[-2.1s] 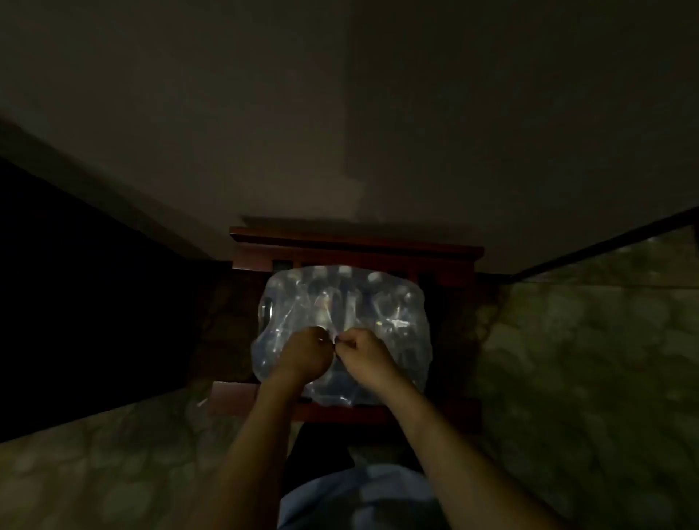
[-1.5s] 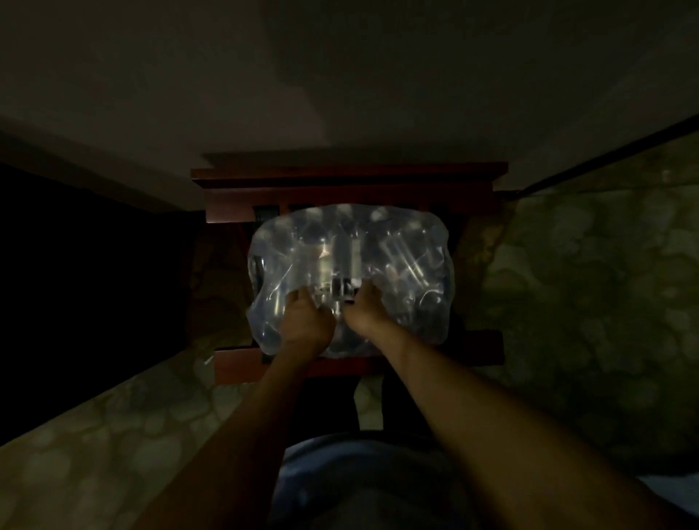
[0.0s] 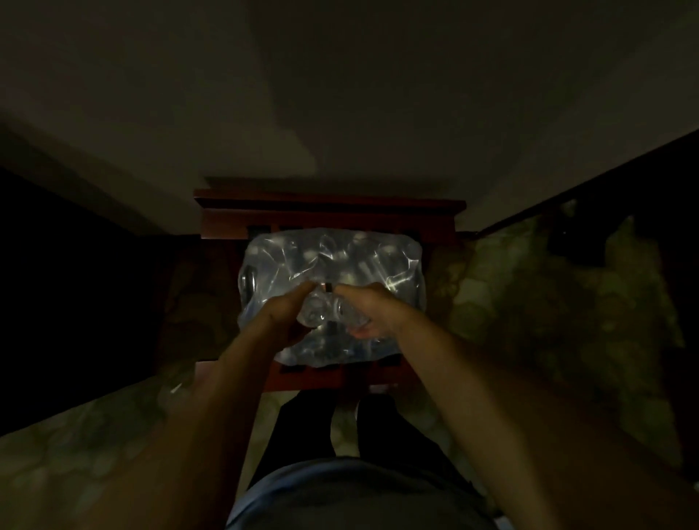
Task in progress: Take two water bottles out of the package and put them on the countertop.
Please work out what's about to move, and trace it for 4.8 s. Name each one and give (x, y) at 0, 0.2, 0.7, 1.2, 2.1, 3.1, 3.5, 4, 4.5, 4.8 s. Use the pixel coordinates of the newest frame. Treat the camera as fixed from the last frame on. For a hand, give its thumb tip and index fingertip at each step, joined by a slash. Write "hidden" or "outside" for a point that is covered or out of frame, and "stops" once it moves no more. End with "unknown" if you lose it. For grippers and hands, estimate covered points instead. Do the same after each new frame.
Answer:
clear water bottle with white cap: (316, 305) (313, 322) (293, 383) hidden hidden hidden hidden hidden hidden hidden
clear water bottle with white cap: (348, 306) (352, 317) (379, 365) hidden hidden hidden hidden hidden hidden hidden
left hand: (323, 282)/(318, 298) (323, 299)/(314, 306) (301, 376)/(294, 371) unknown
right hand: (329, 287)/(340, 300) (327, 294)/(344, 308) (358, 342)/(363, 348) unknown

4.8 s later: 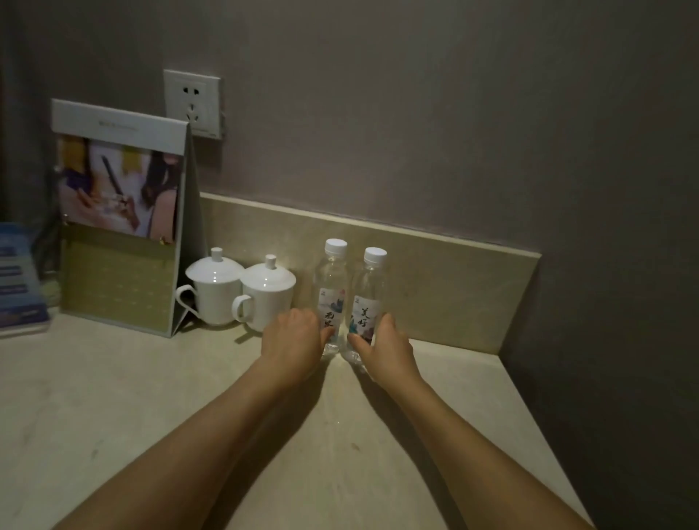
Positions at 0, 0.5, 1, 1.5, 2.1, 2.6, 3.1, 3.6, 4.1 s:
clear water bottle with white cap: (331, 297) (324, 296) (318, 290) (316, 287) stops
clear water bottle with white cap: (367, 306) (359, 302) (354, 296) (351, 294) stops
left hand: (334, 323)/(312, 324) (325, 320)/(308, 323) (318, 316)/(301, 322) (313, 311)/(305, 321) (313, 308)/(304, 319) (305, 318)/(301, 323) (310, 315)/(306, 320) (310, 319)/(306, 328) (326, 313)/(322, 334)
right hand: (349, 332)/(370, 325) (343, 328)/(368, 323) (336, 321)/(362, 313) (331, 319)/(356, 317) (335, 315)/(358, 311) (335, 315)/(357, 312) (335, 315)/(356, 313) (331, 314)/(354, 312) (345, 313)/(370, 312)

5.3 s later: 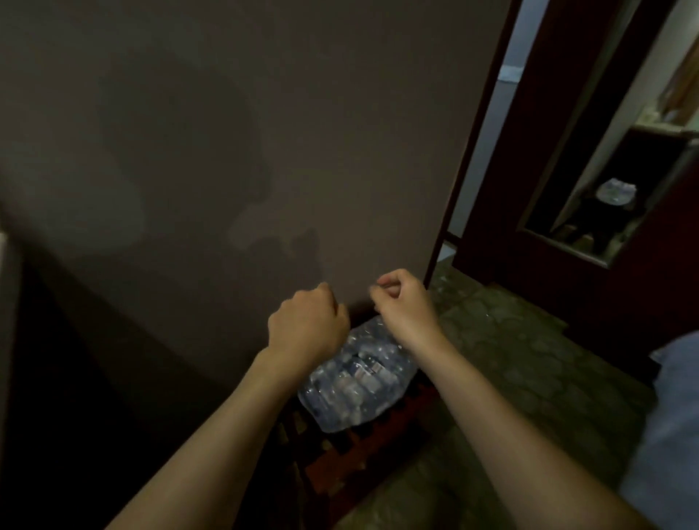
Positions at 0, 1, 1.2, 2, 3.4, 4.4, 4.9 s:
clear water bottle with white cap: hidden hidden hidden hidden (363, 374) (376, 361) (375, 341)
left hand: (341, 297)/(331, 298) (364, 350)/(361, 355) (369, 351)/(365, 356) (347, 370)/(338, 380) (349, 382)/(324, 381) (363, 354)/(360, 362) (358, 340)/(363, 356)
right hand: (370, 284)/(374, 281) (381, 347)/(381, 353) (378, 346)/(378, 353) (363, 377)/(363, 388) (359, 370)/(364, 381) (367, 353)/(373, 366) (363, 328)/(374, 342)

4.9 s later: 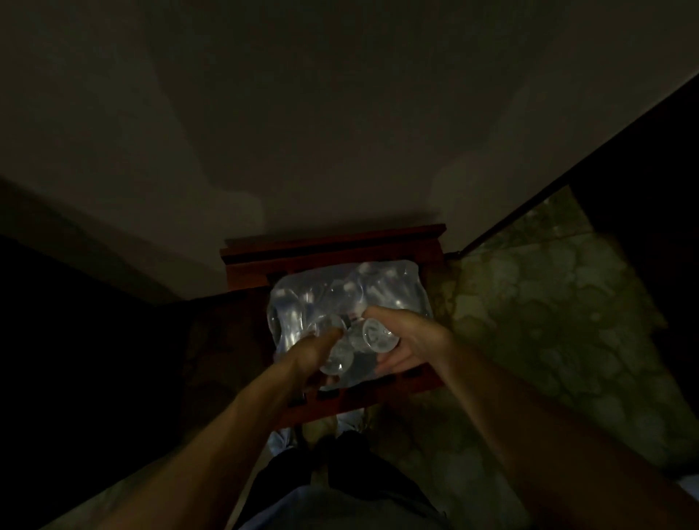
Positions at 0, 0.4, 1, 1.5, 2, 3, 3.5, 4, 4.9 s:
clear water bottle with white cap: (333, 345) (321, 296) hidden hidden hidden hidden hidden hidden hidden
clear water bottle with white cap: (372, 334) (374, 281) hidden hidden hidden hidden hidden hidden hidden
left hand: (344, 324)/(346, 343) (337, 280)/(345, 287) unknown
right hand: (360, 310)/(374, 326) (367, 264)/(368, 283) unknown

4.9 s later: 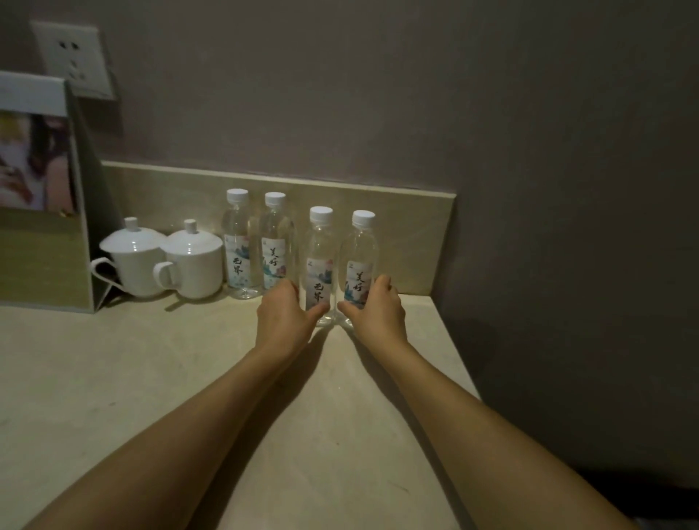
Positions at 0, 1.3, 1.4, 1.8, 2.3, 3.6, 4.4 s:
clear water bottle with white cap: (319, 268) (311, 248) (311, 247) (311, 248) (309, 246) (505, 313) hidden
clear water bottle with white cap: (357, 271) (348, 253) (348, 252) (349, 253) (351, 250) hidden hidden
left hand: (328, 301)/(306, 293) (317, 277)/(301, 281) (316, 278)/(301, 281) (316, 279)/(300, 282) (307, 283)/(299, 283) outside outside
right hand: (338, 302)/(368, 283) (329, 281)/(357, 267) (331, 281)/(358, 267) (331, 282)/(357, 267) (331, 281)/(358, 267) outside outside

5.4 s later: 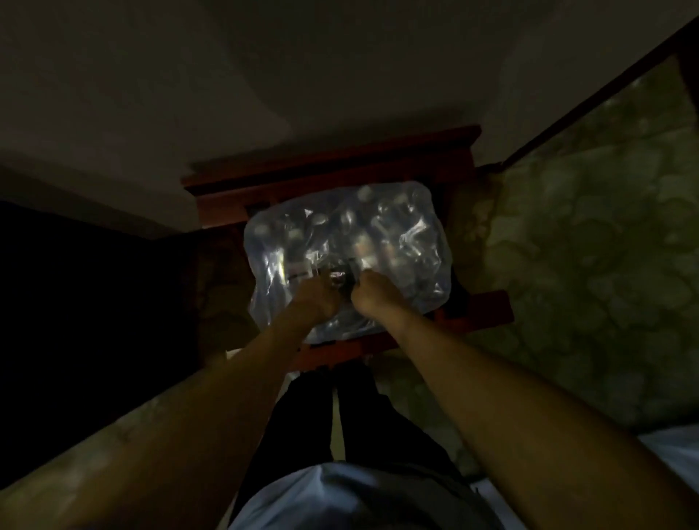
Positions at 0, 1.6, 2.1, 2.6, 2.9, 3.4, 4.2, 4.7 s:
clear water bottle with white cap: hidden (309, 266) (312, 266) (319, 273) (321, 292) (321, 337) hidden hidden
clear water bottle with white cap: hidden (341, 286) (344, 295) (369, 299) (369, 306) (372, 334) hidden hidden
left hand: (341, 287)/(333, 289) (327, 300)/(317, 299) (328, 292)/(323, 297) (334, 278)/(339, 284) (331, 273)/(339, 294) (327, 336)/(339, 334) unknown
right hand: (358, 284)/(361, 279) (327, 273)/(332, 286) (327, 280)/(341, 292) (364, 288)/(369, 304) (360, 282)/(366, 302) (350, 314)/(375, 326) unknown

